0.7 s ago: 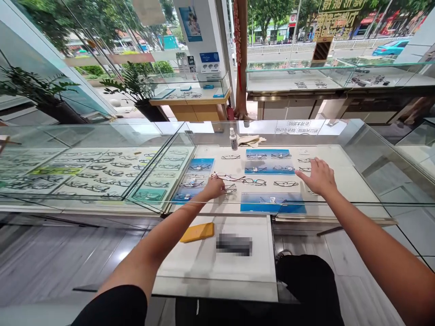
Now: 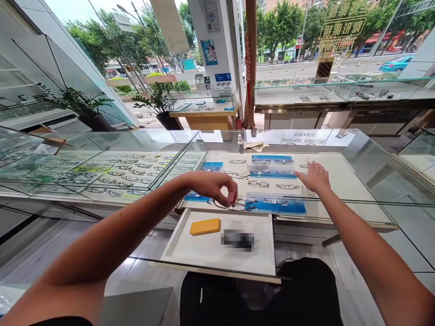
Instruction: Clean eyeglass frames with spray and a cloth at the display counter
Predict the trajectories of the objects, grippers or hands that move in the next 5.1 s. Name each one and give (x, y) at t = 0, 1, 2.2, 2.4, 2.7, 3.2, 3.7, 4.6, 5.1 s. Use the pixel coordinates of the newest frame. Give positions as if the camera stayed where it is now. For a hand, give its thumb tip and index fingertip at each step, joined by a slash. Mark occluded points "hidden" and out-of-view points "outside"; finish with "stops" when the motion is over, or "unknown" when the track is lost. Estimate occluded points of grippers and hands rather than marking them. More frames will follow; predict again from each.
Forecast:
thin dark-rimmed eyeglasses: (239, 205) (240, 166) (237, 165) stops
thin dark metal eyeglasses: (237, 161) hidden hidden hidden hidden hidden hidden (238, 160) (237, 189)
left hand: (230, 208)/(227, 208) (236, 168)/(235, 170) (214, 206)/(207, 211) (197, 211)/(191, 217) (184, 218)/(180, 222) (193, 230)/(189, 233) (219, 203)/(217, 204) (239, 164)/(239, 163) (232, 200)/(238, 190)

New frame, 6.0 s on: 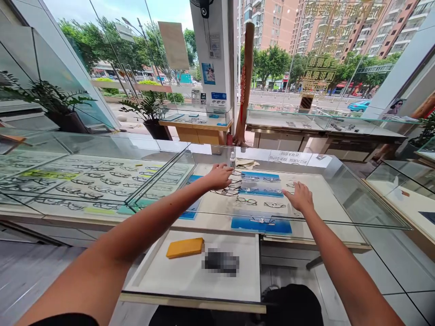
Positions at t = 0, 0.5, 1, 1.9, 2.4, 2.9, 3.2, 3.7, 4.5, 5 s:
left hand: (229, 180)/(234, 176) (231, 180)/(233, 178) (201, 204)/(202, 206) (175, 235)/(174, 240) (176, 232)/(177, 233) (175, 215)/(178, 213) (182, 211)/(185, 211) (185, 207)/(186, 210) (187, 206)/(187, 208) (186, 209)/(184, 211)

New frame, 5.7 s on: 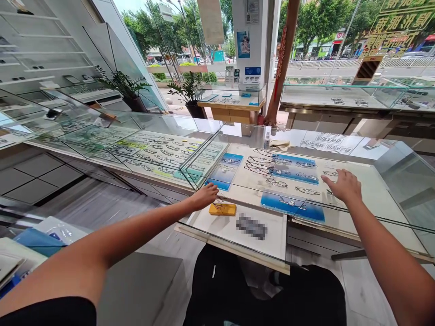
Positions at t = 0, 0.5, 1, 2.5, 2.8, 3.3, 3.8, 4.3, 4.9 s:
red-rimmed eyeglasses: (221, 204) (225, 205) (247, 216) (235, 163) (235, 162) (235, 162) (234, 163) stops
left hand: (214, 197)/(214, 199) (219, 200)/(221, 202) (235, 216)/(236, 219) (230, 163)/(230, 165) (230, 164)/(230, 165) (229, 163)/(230, 162) (225, 162)/(227, 161) (201, 192)/(198, 195) (208, 200)/(206, 203)

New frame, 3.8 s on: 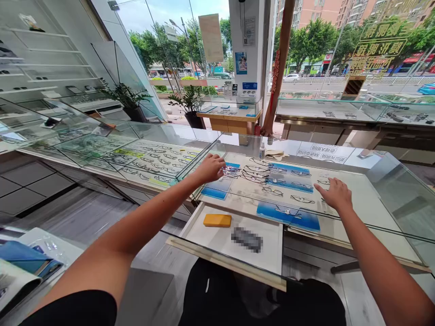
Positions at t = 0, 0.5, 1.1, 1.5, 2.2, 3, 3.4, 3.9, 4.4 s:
dark purple-rimmed eyeglasses: hidden hidden hidden hidden hidden hidden hidden (225, 195) (245, 205)
left hand: (222, 171)/(223, 170) (197, 202)/(194, 204) (204, 210)/(202, 212) (211, 204)/(209, 205) unknown

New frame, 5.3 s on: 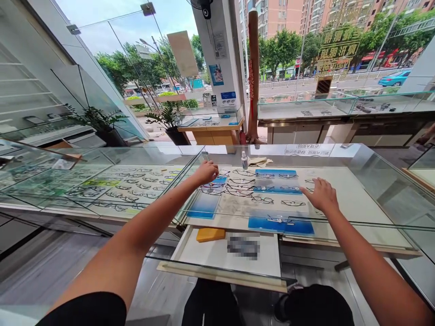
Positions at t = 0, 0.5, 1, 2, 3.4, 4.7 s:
left hand: (216, 176)/(216, 178) (217, 175)/(217, 179) (204, 175)/(206, 176) (181, 246)/(176, 247) (206, 246)/(203, 243) (216, 250)/(214, 249)
right hand: (302, 187)/(313, 180) (302, 186)/(313, 180) (302, 186)/(313, 180) (224, 284)/(229, 261) (219, 306)/(223, 305) (221, 307)/(224, 308)

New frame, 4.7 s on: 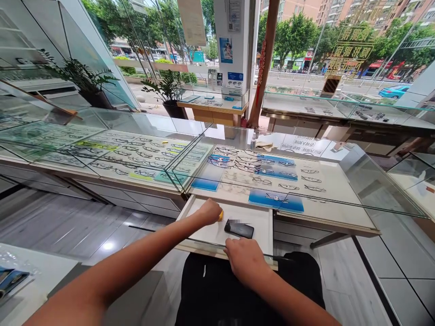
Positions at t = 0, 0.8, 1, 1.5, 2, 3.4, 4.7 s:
black full-rim eyeglasses: (262, 181) (262, 181) (262, 181) (262, 181) (262, 181) (243, 180) (245, 177)
left hand: (217, 215)/(215, 215) (226, 215)/(225, 215) (239, 215)/(236, 215) (232, 177)/(231, 180) (245, 167)/(245, 169) (241, 180)/(239, 183) (241, 179)/(239, 180)
right hand: (227, 249)/(229, 252) (226, 253)/(227, 253) (236, 237)/(235, 226) (279, 175)/(278, 176) (279, 175)/(279, 177) (243, 181)/(245, 184) (249, 177)/(250, 179)

